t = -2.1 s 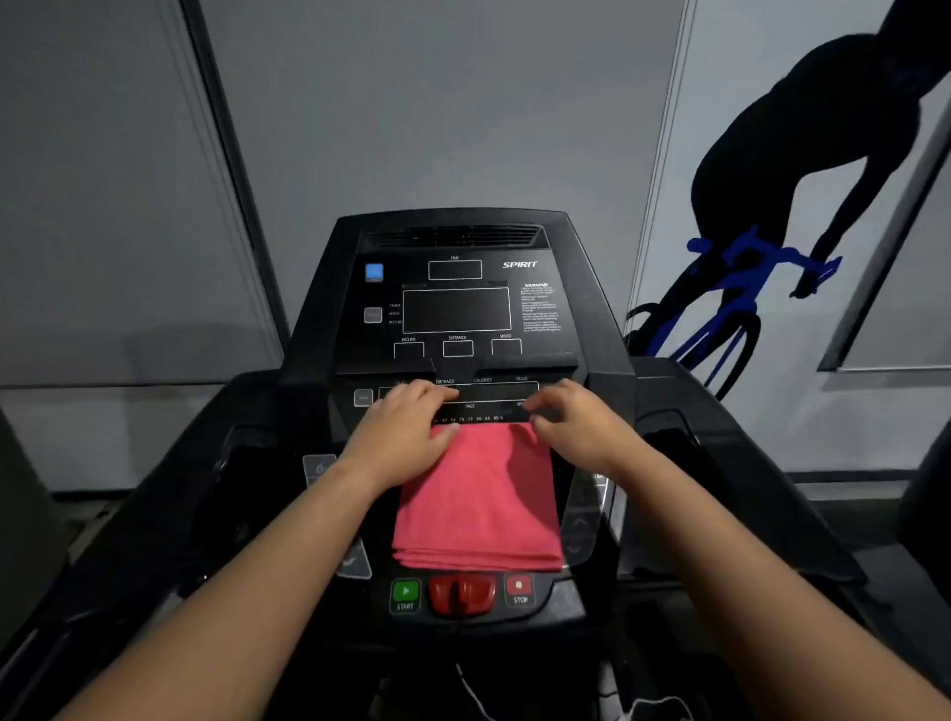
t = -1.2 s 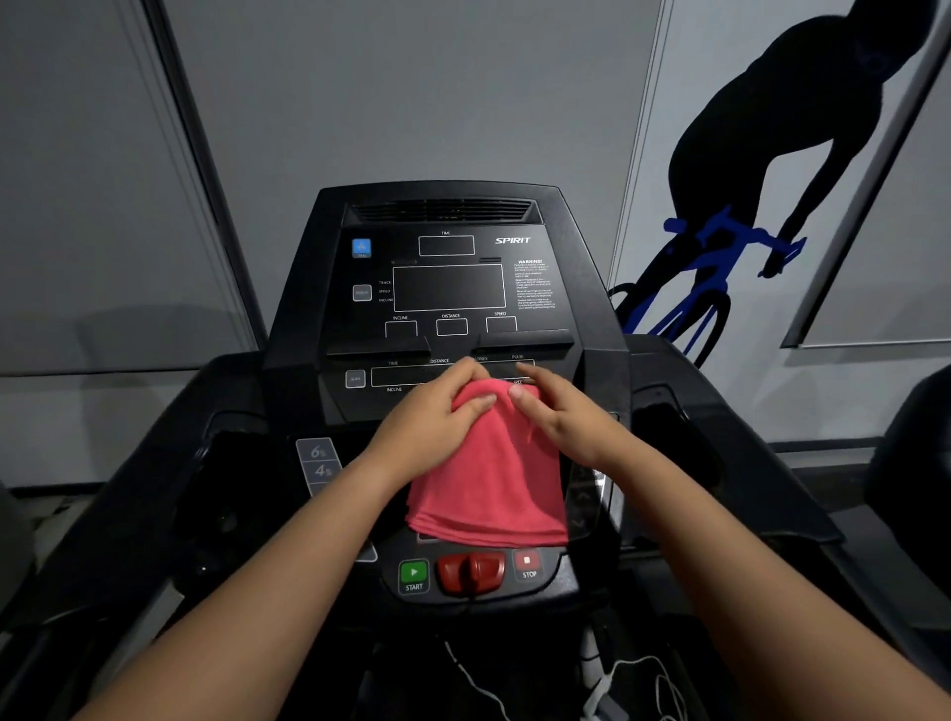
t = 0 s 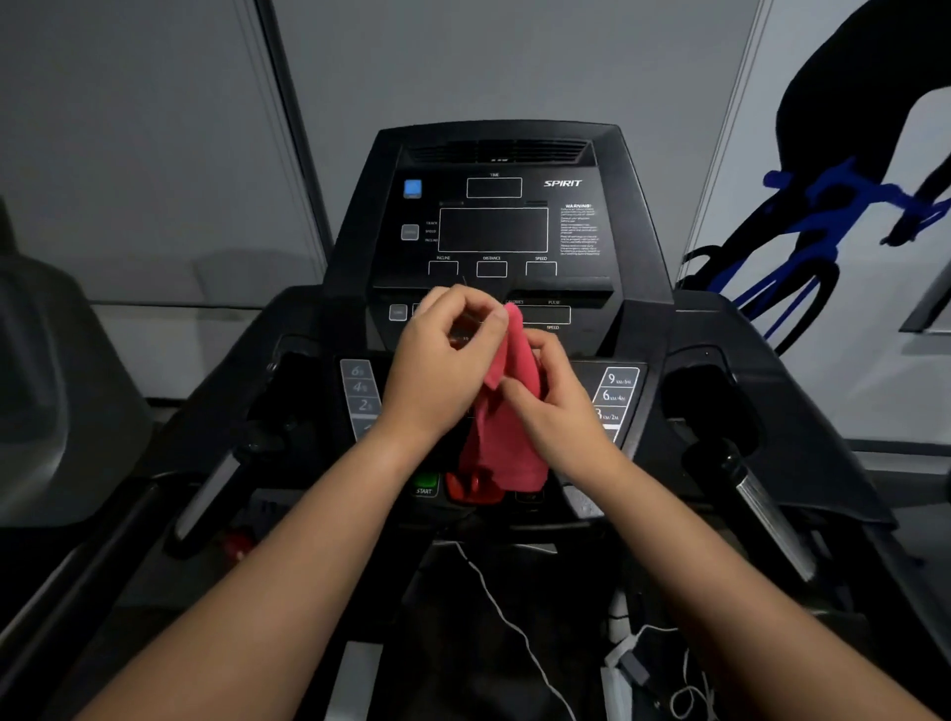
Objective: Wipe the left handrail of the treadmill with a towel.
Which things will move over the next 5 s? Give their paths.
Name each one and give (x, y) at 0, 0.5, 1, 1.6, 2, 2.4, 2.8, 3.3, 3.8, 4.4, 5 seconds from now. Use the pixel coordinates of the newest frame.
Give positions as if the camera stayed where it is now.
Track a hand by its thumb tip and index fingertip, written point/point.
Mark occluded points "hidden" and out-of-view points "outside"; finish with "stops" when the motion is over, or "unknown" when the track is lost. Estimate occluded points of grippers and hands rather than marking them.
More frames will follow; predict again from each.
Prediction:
pink towel: (504, 404) (461, 409) (273, 533) outside outside outside outside outside outside outside outside
left hand: (499, 308)/(507, 316) (400, 362)/(416, 388) (216, 475)/(228, 504) (59, 688)/outside outside outside outside outside outside outside outside
right hand: (495, 376)/(498, 337) (456, 355)/(448, 374) (271, 454)/(256, 456) (133, 682)/(160, 670) outside outside outside outside outside outside outside

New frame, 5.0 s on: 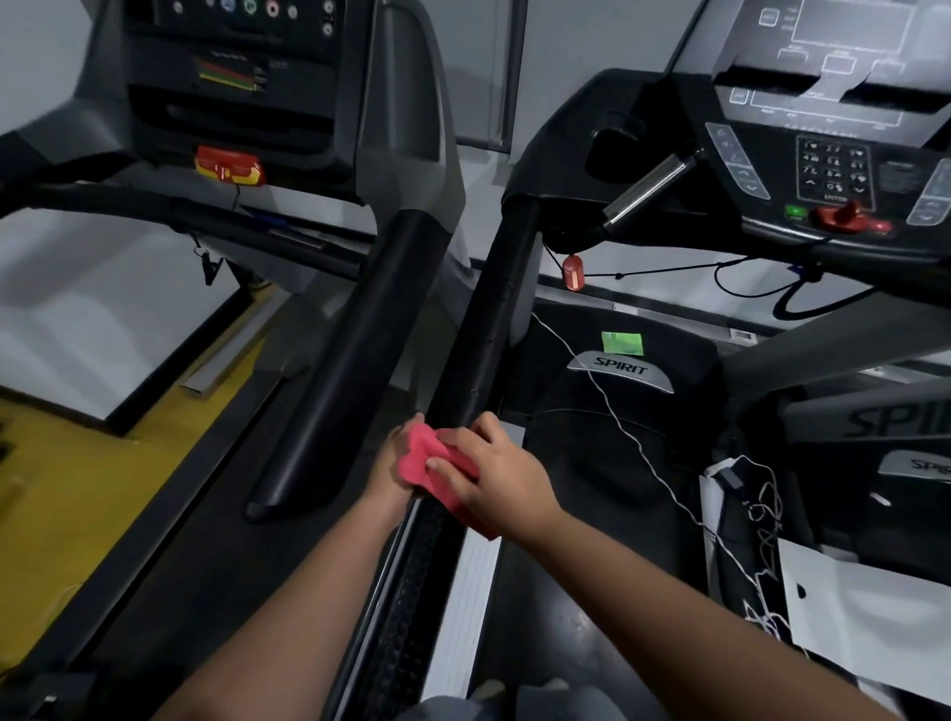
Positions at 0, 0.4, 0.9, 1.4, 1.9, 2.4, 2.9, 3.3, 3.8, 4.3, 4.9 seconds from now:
pink towel: (441, 474) (439, 462) (428, 468) (430, 470) (434, 477) (443, 483) (443, 483) (453, 528) (438, 527) (440, 513) (445, 518)
right hand: (428, 457)/(432, 427) (426, 441)/(429, 409) (420, 455)/(424, 433) (420, 455)/(429, 432) (422, 460)/(435, 440) (437, 466)/(441, 439) (441, 462)/(445, 435) (478, 467)/(467, 465) (465, 471)/(462, 467) (473, 448)/(475, 440) (467, 445)/(430, 454)

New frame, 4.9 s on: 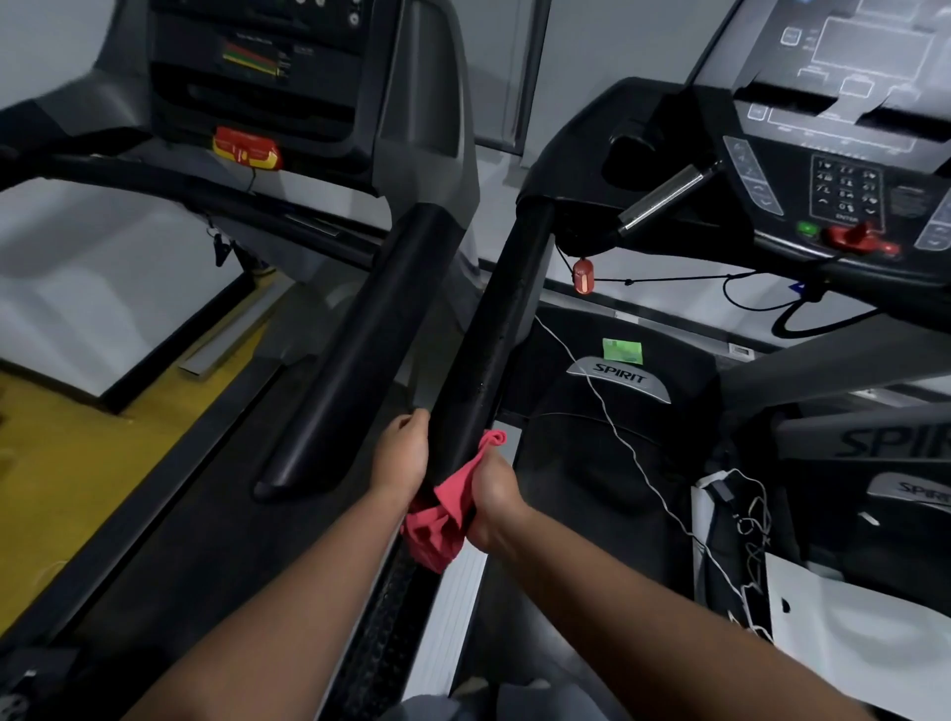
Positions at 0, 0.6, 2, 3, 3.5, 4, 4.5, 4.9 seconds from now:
pink towel: (449, 508) (450, 486) (444, 497) (443, 489) (439, 487) (461, 484) (436, 487) (460, 472)
left hand: (427, 411)/(439, 435) (433, 399)/(438, 416) (442, 403)/(444, 423) (442, 392)/(446, 417) (422, 411)/(454, 436) (448, 413)/(435, 411) (422, 420)/(445, 445) (462, 402)/(430, 404)
right hand: (474, 438)/(438, 444) (462, 418)/(458, 419) (472, 429)/(458, 445) (459, 420)/(458, 450) (468, 422)/(471, 445) (461, 426)/(460, 446) (470, 419)/(478, 439) (484, 424)/(483, 432)

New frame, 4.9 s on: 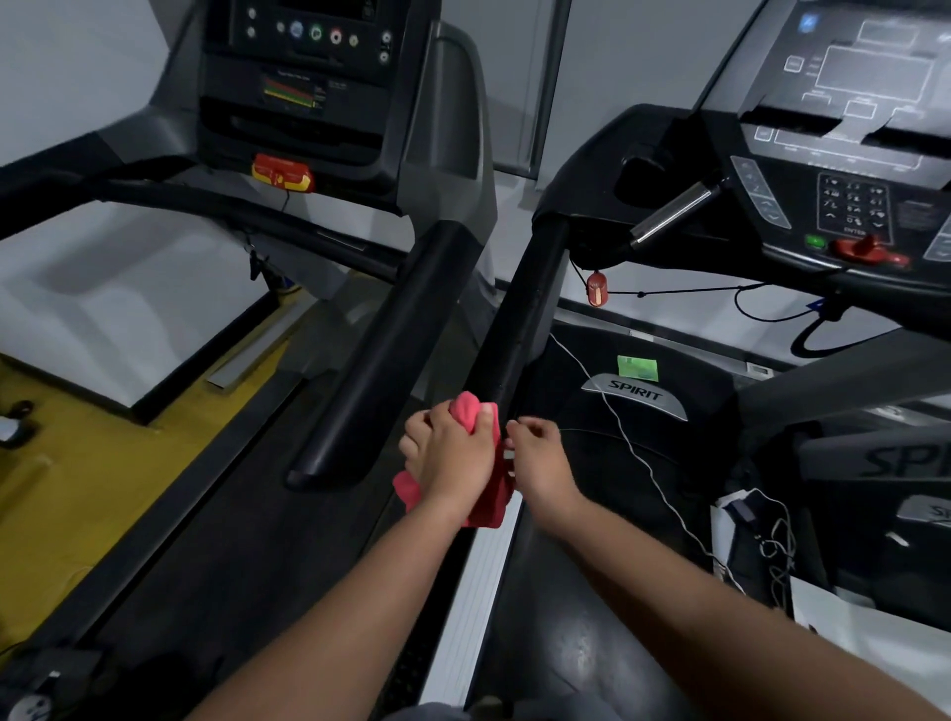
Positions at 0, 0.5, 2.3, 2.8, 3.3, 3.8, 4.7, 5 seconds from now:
pink towel: (478, 468) (465, 460) (508, 415) (499, 419) (447, 426) (487, 462) (484, 493) (491, 481)
left hand: (481, 400)/(451, 404) (447, 406)/(462, 401) unknown
right hand: (502, 423)/(501, 430) (443, 412)/(473, 422) (430, 406)/(444, 397) (440, 405)/(440, 386) (440, 425)/(454, 413) (505, 429)/(499, 414) (512, 440)/(492, 443) (521, 425)/(516, 412)

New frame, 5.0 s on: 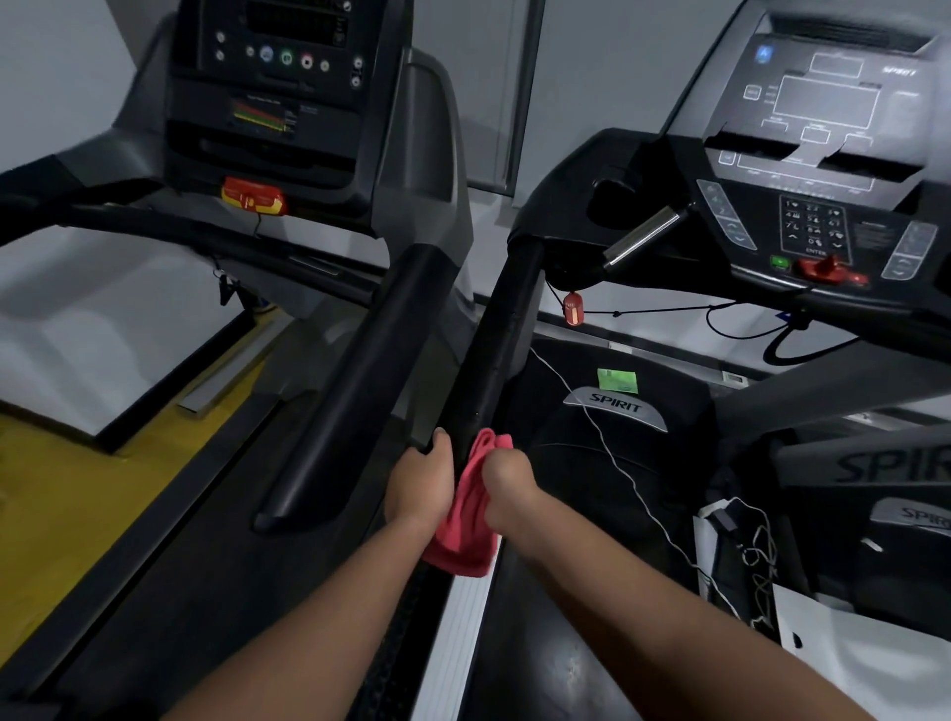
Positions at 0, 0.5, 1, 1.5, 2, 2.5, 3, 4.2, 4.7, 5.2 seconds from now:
pink towel: (471, 511) (471, 513) (467, 522) (451, 536) (460, 501) (454, 509) (453, 515) (472, 503) (467, 551) (472, 494)
left hand: (435, 427)/(427, 452) (432, 428)/(441, 457) (413, 457)/(423, 464) (417, 448)/(438, 451) (418, 449)/(439, 461) (419, 450)/(436, 464) (413, 451)/(430, 462) (414, 447)/(412, 453) (415, 446)/(417, 454) (419, 414)/(427, 413)
right hand: (500, 453)/(495, 438) (485, 451)/(459, 454) (479, 463)/(453, 457) (461, 440)/(427, 457) (468, 428)/(483, 441) (475, 438)/(490, 450) (477, 448)/(471, 455) (486, 440)/(444, 446) (480, 465)/(447, 475) (464, 431)/(485, 429)

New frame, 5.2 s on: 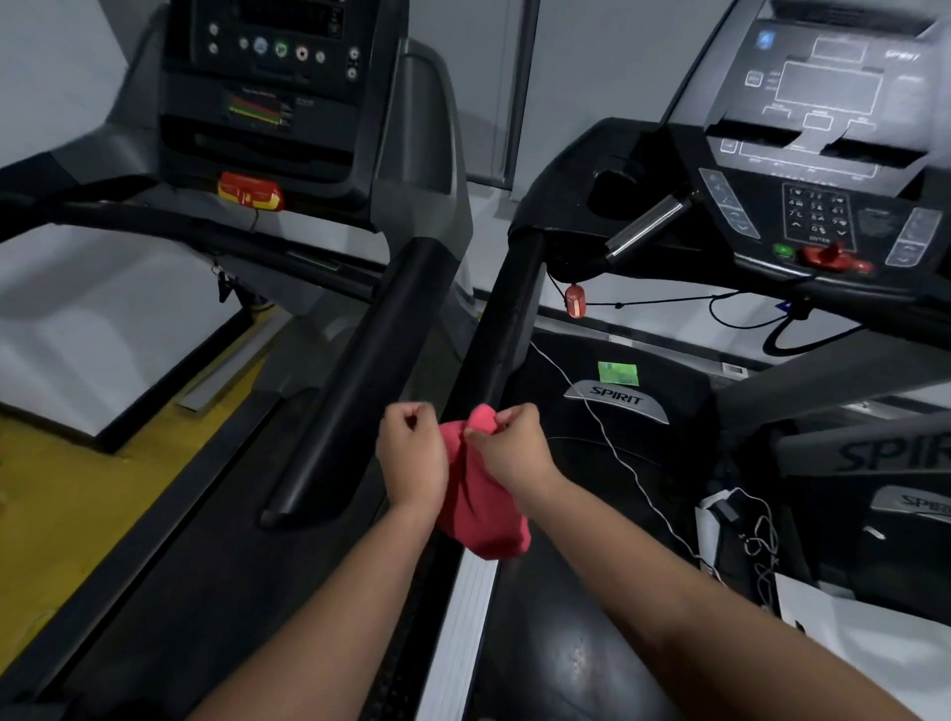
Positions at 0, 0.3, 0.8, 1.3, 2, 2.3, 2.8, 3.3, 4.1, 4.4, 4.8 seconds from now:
pink towel: (478, 488) (493, 483) (460, 471) (447, 467) (451, 475) (437, 466) (435, 488) (419, 469) (474, 478) (466, 484) (472, 473)
left hand: (424, 408)/(432, 406) (480, 408)/(473, 398) (474, 403)/(428, 404) (466, 395)/(419, 413) (460, 406)/(436, 421) (447, 397)/(455, 425) (458, 416)/(454, 398) (429, 419)/(428, 437) (456, 390)/(463, 406) (448, 393)/(458, 380) (439, 412)/(450, 428)
right hand: (469, 424)/(491, 422) (498, 429)/(472, 430) (488, 430)/(442, 447) (489, 426)/(437, 460) (481, 415)/(436, 442) (482, 419)/(443, 459) (471, 417)/(459, 453) (495, 414)/(497, 439) (503, 398)/(496, 392) (463, 428)/(471, 405) (471, 408)/(469, 396)

